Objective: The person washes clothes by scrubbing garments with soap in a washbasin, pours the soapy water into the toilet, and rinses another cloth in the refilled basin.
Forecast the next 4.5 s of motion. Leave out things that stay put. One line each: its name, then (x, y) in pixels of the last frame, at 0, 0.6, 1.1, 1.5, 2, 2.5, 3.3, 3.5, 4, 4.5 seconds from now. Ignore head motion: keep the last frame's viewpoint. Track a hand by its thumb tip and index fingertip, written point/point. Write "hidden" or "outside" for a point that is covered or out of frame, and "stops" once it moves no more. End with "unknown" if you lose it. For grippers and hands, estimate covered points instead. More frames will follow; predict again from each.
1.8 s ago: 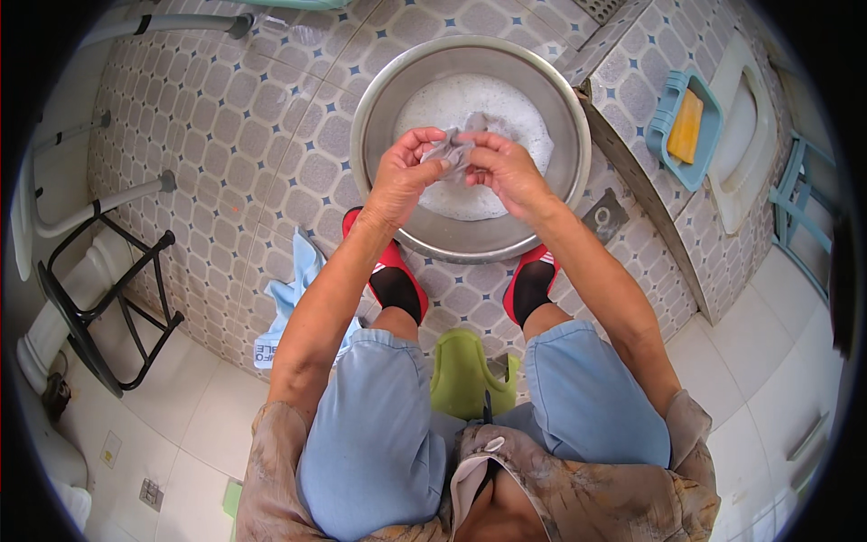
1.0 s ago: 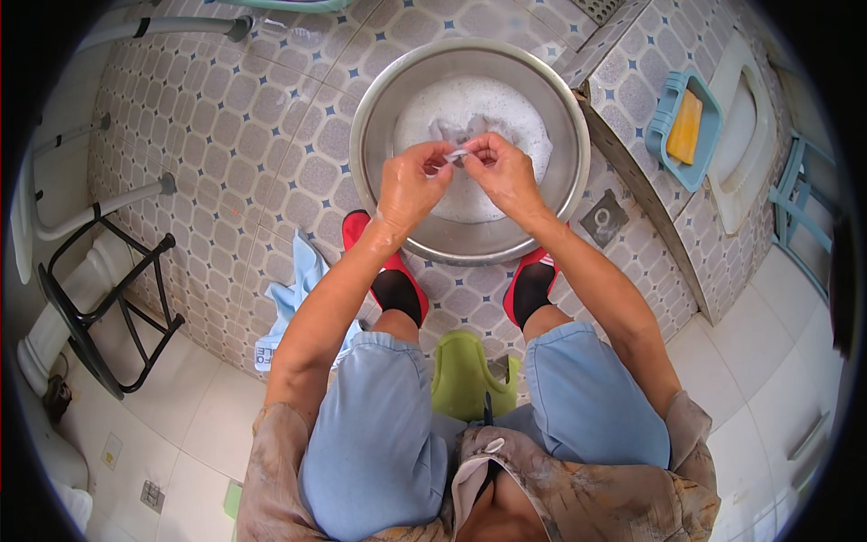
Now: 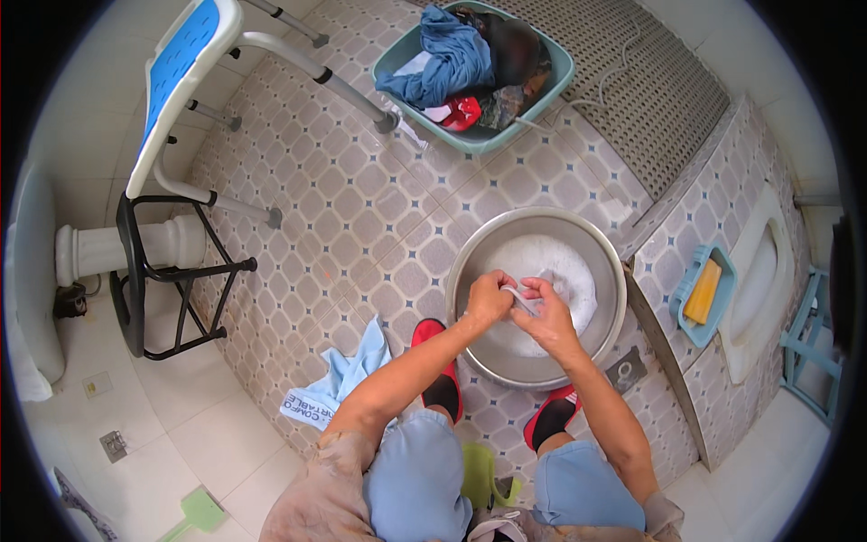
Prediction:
small gray cloth: (528, 295) (529, 292) (530, 292) (532, 293) (531, 319) (536, 299) (527, 291) (521, 296) (536, 289) (554, 280)
yellow soap bar: (702, 291) (702, 291) (702, 291) (702, 291) (702, 291) (702, 291) (708, 279) (715, 273) (550, 282) (567, 271)
left hand: (512, 293)/(510, 283) (517, 297)/(518, 280) (526, 273)/(536, 270) (507, 262)/(520, 266) (510, 286)/(506, 288) (533, 273)/(526, 276) (505, 291)/(518, 269) (508, 279)/(513, 273) (526, 276)/(543, 273) (534, 279)/(557, 274)
right hand: (533, 310)/(531, 280) (531, 309)/(535, 278) (549, 310)/(536, 252) (547, 306)/(556, 247) (556, 325)/(560, 316) (670, 309)/(675, 298) (696, 280)/(721, 261) (709, 279)/(732, 263) (553, 302)/(574, 262) (580, 253)/(561, 245)

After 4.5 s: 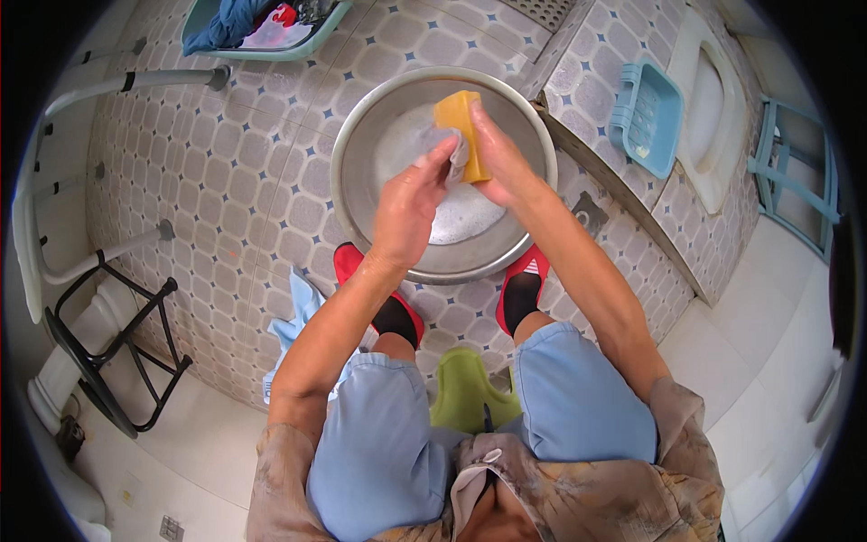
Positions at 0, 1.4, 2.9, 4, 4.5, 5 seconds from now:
small gray cloth: (446, 149) (408, 224) (454, 183) hidden (439, 223) (448, 202)
yellow soap bar: (463, 134) (387, 134) (649, 106) (646, 123) stops
left hand: (417, 157)/(450, 142) (392, 147)/(435, 129) (440, 190)/(464, 155) (426, 162)/(435, 165) (432, 155)/(443, 166) (438, 157)/(446, 173)
right hand: (471, 109)/(448, 109) (394, 174)/(390, 115) (627, 100)/(647, 76) (394, 186)/(408, 183) (417, 149)/(429, 145) (426, 141)/(435, 151)

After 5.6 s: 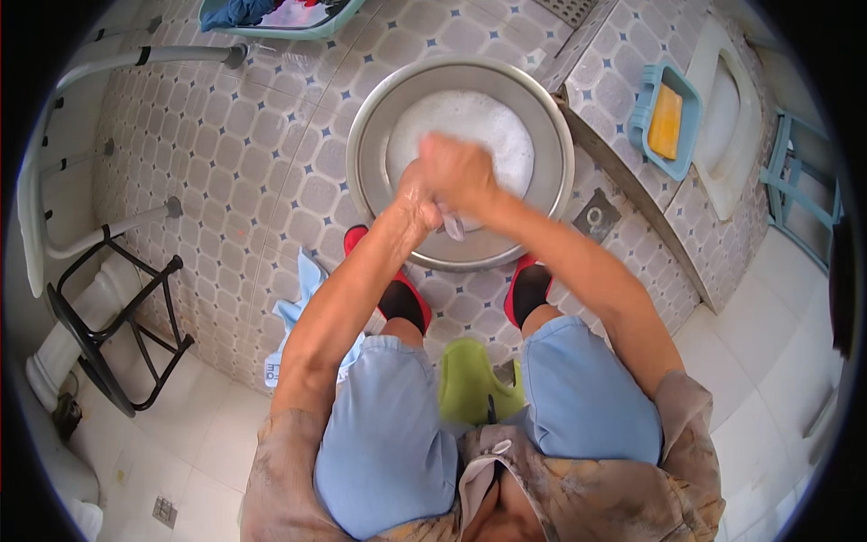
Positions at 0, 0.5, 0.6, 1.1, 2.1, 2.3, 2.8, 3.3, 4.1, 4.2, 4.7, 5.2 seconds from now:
small gray cloth: (451, 221) (451, 194) (451, 198) (449, 218) (436, 177) (440, 174) (449, 166) (449, 165) (449, 163) (461, 154) (461, 155) (438, 149)
left hand: (440, 155)/(449, 163) (449, 154)/(456, 168) (439, 150)/(447, 163) (436, 148)/(449, 161) (413, 141)/(417, 148) (428, 142)/(433, 160) (440, 138)/(452, 155) (422, 148)/(433, 156) (411, 118)/(423, 134) (409, 119)/(424, 133) (423, 159)/(416, 142) (405, 139)/(392, 116)
right hand: (424, 144)/(434, 149) (439, 137)/(446, 136) (415, 174)/(426, 169) (433, 151)/(439, 140) (429, 182)/(434, 172) (414, 179)/(424, 175) (447, 128)/(460, 133) (396, 197)/(413, 187) (442, 146)/(445, 159) (453, 138)/(451, 146) (472, 133)/(464, 133) (477, 137)/(468, 139)

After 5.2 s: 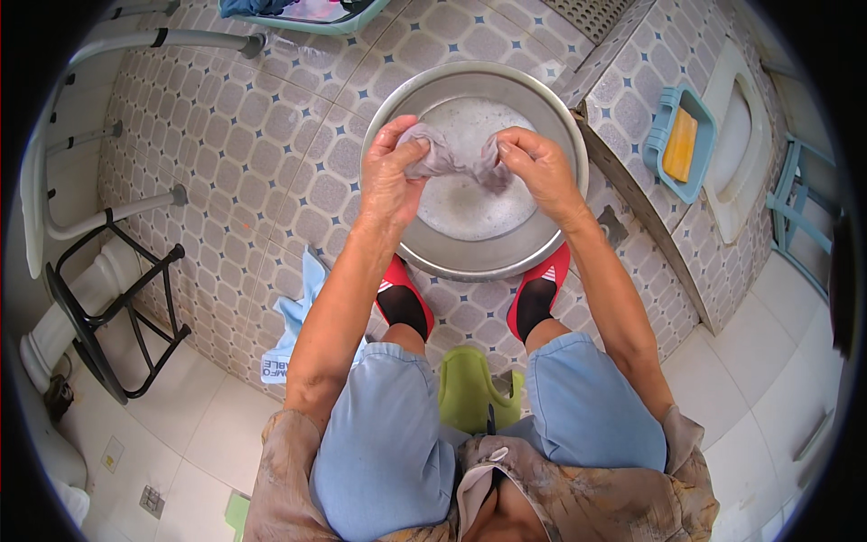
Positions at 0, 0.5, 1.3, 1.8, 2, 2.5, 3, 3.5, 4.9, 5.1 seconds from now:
small gray cloth: (458, 156) (465, 138) (466, 141) (460, 173) (463, 179) (469, 192) (460, 198) (451, 205) (440, 214) (439, 215)
left hand: (425, 143)/(413, 118) (457, 141)/(448, 113) (447, 142)/(436, 121) (442, 137)/(442, 131) (423, 153)/(441, 155) (453, 141)/(474, 147) (443, 155)/(461, 154) (445, 133)/(468, 140) (458, 170)/(461, 182) (447, 170)/(454, 181)
right hand: (499, 147)/(489, 148) (481, 135)/(471, 138) (496, 141)/(498, 140) (452, 134)/(463, 136) (403, 181)/(420, 168) (444, 137)/(456, 134) (417, 162)/(430, 157) (426, 141)/(439, 136) (427, 146)/(442, 159) (427, 155)/(437, 166)

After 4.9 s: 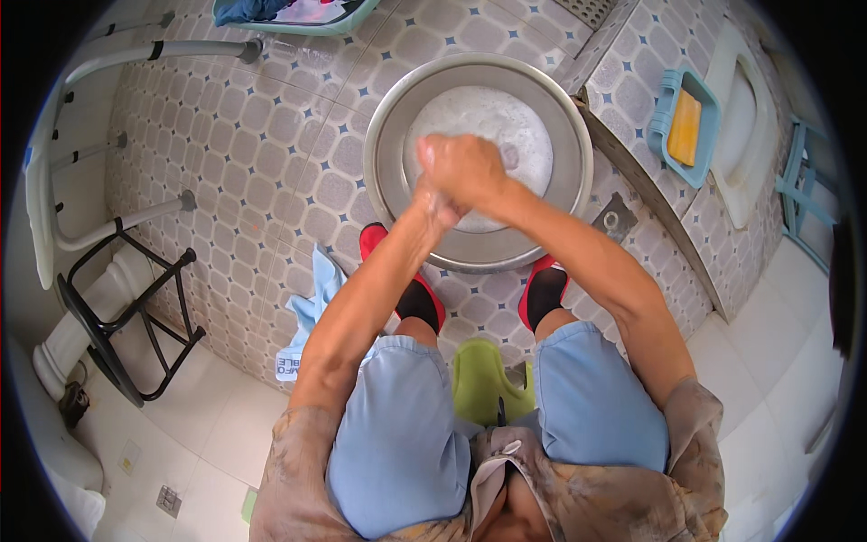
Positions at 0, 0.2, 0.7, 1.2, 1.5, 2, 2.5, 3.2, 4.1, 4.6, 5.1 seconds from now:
small gray cloth: (444, 206) (443, 207) (454, 155) (447, 194) (464, 169) (478, 123) (442, 183) hidden (475, 128) (468, 150) (481, 158)
left hand: (461, 162)/(463, 173) (449, 162)/(457, 172) (432, 138)/(438, 153) (442, 144)/(452, 149) (456, 146)/(467, 159) (440, 134)/(454, 146) (453, 130)/(472, 138) (448, 141)/(462, 151) (429, 142)/(439, 145) (451, 137)/(464, 139) (472, 156)/(481, 163)
right hand: (426, 139)/(442, 151) (427, 148)/(439, 159) (456, 136)/(464, 135) (435, 154)/(446, 155) (465, 130)/(472, 132) (481, 129)/(491, 115) (441, 156)/(453, 157) (440, 170)/(451, 168) (486, 131)/(490, 116) (470, 149)/(466, 140) (472, 117)/(474, 116)

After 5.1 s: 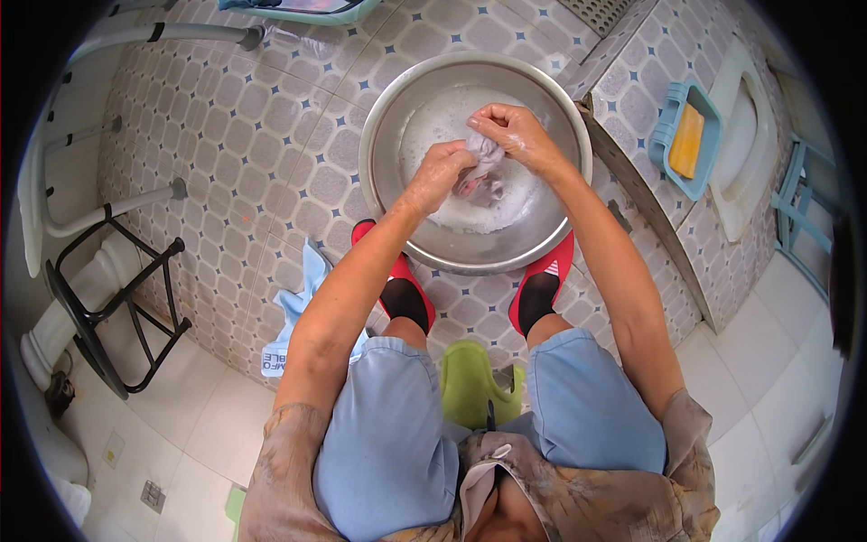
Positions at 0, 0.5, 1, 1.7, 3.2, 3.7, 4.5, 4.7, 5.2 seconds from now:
small gray cloth: (481, 160) (469, 177) (444, 213) (474, 158) (449, 197) (475, 139) (462, 174) (459, 183) (456, 147)
left hand: (472, 157)/(481, 164) (460, 139)/(472, 153) (463, 145)/(475, 160) (464, 134)/(476, 156) (459, 148)/(467, 161) (451, 152)/(456, 136) (438, 141)/(455, 151) (453, 145)/(472, 157) (429, 144)/(431, 146)
right hand: (475, 118)/(477, 118) (451, 132)/(466, 140) (433, 159)/(450, 160) (492, 135)/(500, 143) (447, 150)/(456, 152) (490, 147)/(494, 148) (427, 173)/(434, 169) (452, 142)/(459, 154) (479, 134)/(490, 121)

